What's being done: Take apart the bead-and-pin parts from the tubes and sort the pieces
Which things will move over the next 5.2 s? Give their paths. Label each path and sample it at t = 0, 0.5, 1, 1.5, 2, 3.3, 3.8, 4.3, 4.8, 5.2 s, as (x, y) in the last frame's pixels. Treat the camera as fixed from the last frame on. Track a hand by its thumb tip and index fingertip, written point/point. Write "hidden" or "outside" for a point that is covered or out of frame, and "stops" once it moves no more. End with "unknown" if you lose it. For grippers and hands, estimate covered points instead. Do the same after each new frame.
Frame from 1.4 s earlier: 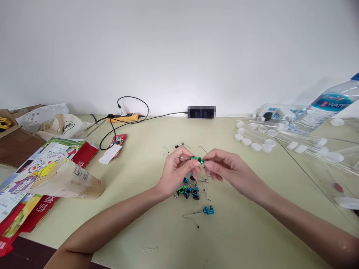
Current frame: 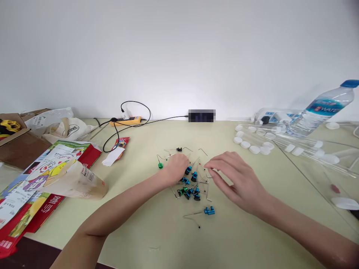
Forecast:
blue metal clamp with bent wire pin: hidden (206, 160) (210, 171) (208, 160) (209, 164) (204, 158) (205, 159) (206, 161) (183, 149) (183, 155)
black thumb screw: hidden (212, 164) (217, 171) (214, 161) (216, 164) (214, 158) (215, 159) (217, 160) (234, 145) (251, 179)
left hand: (179, 166)/(184, 168) (211, 163)/(206, 160) (215, 182)/(214, 173) (210, 166)/(205, 162) (212, 171)/(205, 164) (207, 163)/(202, 159) (208, 164)/(202, 159) (210, 165)/(203, 161) (189, 153)/(187, 152) (185, 160)/(184, 164)
right hand: (214, 171)/(207, 170) (212, 156)/(208, 174) (214, 162)/(226, 180) (218, 165)/(216, 156) (218, 160)/(216, 168) (213, 166)/(213, 157) (216, 160)/(214, 157) (220, 153)/(216, 169) (232, 147)/(226, 148) (253, 180)/(251, 182)

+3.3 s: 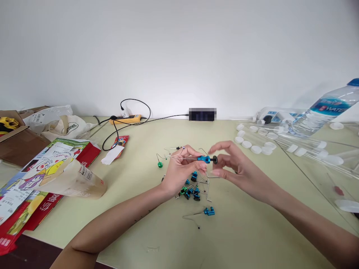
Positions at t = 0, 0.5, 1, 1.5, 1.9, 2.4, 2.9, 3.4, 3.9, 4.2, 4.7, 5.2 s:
blue metal clamp with bent wire pin: (204, 159) (205, 160) (207, 162) (182, 149) (183, 155) (180, 158) stops
black thumb screw: (215, 159) (216, 160) (218, 162) (236, 146) (252, 180) (248, 179) (244, 178) (244, 178) (244, 178) hidden hidden hidden
blue metal clamp with bent wire pin: hidden hidden hidden hidden hidden hidden hidden (186, 162) (208, 181) (206, 173) (207, 175) (211, 185)
black thumb screw: hidden hidden hidden hidden hidden hidden hidden (187, 169) (214, 183) (212, 172) (214, 175) (217, 183)
left hand: (208, 164)/(202, 160) (208, 165)/(202, 160) (210, 166)/(204, 161) (189, 153)/(186, 152) (184, 160)/(183, 164) (177, 164)/(174, 170) (173, 167)/(176, 171) (194, 165)/(191, 164) (213, 190)/(211, 183) (209, 180)/(203, 176) (208, 183)/(207, 175) (218, 199)/(203, 189)
right hand: (214, 167)/(214, 157) (217, 161)/(215, 157) (220, 154)/(217, 170) (234, 148)/(227, 148) (254, 182)/(251, 183) (234, 183)/(232, 181) (203, 182)/(204, 190) (204, 174)/(202, 180) (210, 170)/(221, 193) (214, 166)/(222, 184) (214, 171)/(219, 186) (213, 171)/(227, 188)

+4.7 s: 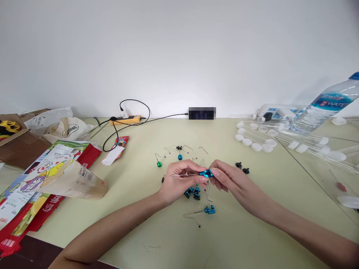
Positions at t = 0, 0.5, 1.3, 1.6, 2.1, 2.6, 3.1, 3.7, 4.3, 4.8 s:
blue metal clamp with bent wire pin: (206, 173) (210, 183) (207, 187) (207, 186) (208, 187) (206, 184) (207, 184) (205, 181) (202, 177) (207, 196)
black thumb screw: (213, 173) (216, 181) (215, 184) (215, 183) (217, 184) (214, 180) (216, 180) (214, 177) (211, 178) (216, 198)
left hand: (207, 181)/(206, 173) (217, 197)/(203, 187) (215, 196)/(212, 198) (213, 198)/(202, 197) (212, 197)/(202, 197) (212, 194)/(201, 196) (211, 194)/(200, 194) (210, 191)/(197, 192) (201, 169)/(189, 188) (209, 183)/(193, 202)
right hand: (213, 169)/(218, 184) (212, 169)/(226, 186) (214, 175)/(224, 191) (216, 188)/(215, 181) (216, 179)/(220, 191) (214, 187)/(212, 175) (216, 179)/(216, 179) (215, 184)/(209, 166) (219, 187)/(214, 192) (224, 213)/(219, 217)

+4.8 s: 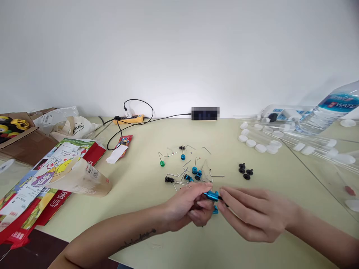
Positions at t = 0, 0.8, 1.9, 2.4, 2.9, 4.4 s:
blue metal clamp with bent wire pin: (211, 196) (202, 181) (180, 164) stops
black thumb screw: (220, 198) (233, 194) (259, 183) stops
blue metal clamp with bent wire pin: (199, 175) hidden (199, 179) (202, 170) (208, 173) (203, 175)
left hand: (213, 183)/(197, 202) (201, 176)/(184, 185) (188, 175)/(174, 180) (212, 176)/(209, 169) (205, 174)/(204, 174) (206, 178)/(195, 183)
right hand: (228, 213)/(223, 217) (241, 195)/(233, 192) (210, 174)/(201, 178) (207, 169)/(210, 166) (211, 166)/(220, 183) (210, 170)/(211, 174)

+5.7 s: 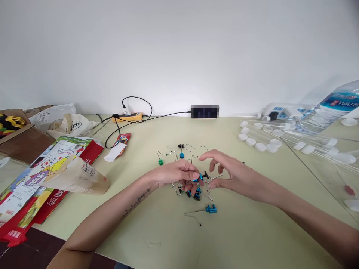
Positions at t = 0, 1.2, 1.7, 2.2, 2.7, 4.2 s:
blue metal clamp with bent wire pin: (200, 178) (200, 179) (201, 181) (172, 141) hidden (163, 154)
black thumb screw: (206, 176) (208, 175) (206, 179) (242, 140) (241, 162) (241, 162)
blue metal clamp with bent wire pin: (191, 168) (191, 168) (191, 168) (191, 168) (191, 168) (196, 184)
left hand: (204, 177)/(201, 188) (205, 176)/(204, 189) (206, 177)/(201, 191) (171, 143)/(172, 147) (169, 151)/(168, 148) (193, 186)/(195, 182)
right hand: (207, 178)/(203, 169) (209, 172)/(209, 169) (208, 173)/(213, 185) (241, 145)/(238, 144) (241, 156)/(242, 158) (199, 175)/(201, 187)

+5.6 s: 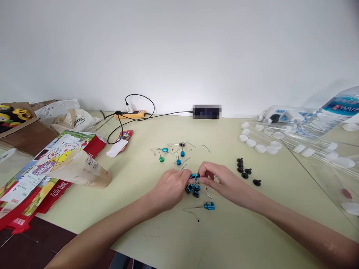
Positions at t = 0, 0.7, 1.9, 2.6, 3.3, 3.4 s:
blue metal clamp with bent wire pin: (194, 176) (194, 177) (194, 178) (194, 179) (170, 147) (167, 146)
black thumb screw: (199, 176) (200, 177) (201, 177) (201, 179) (240, 141) (246, 150)
left hand: (189, 178)/(187, 183) (190, 179)/(188, 183) (190, 179)/(188, 184) (194, 179)/(188, 189) (171, 151)/(169, 154) (168, 150)/(165, 153)
right hand: (201, 176)/(202, 180) (200, 180)/(199, 173) (201, 177)/(198, 172) (203, 179)/(202, 188) (238, 144)/(239, 146) (245, 150)/(246, 153)

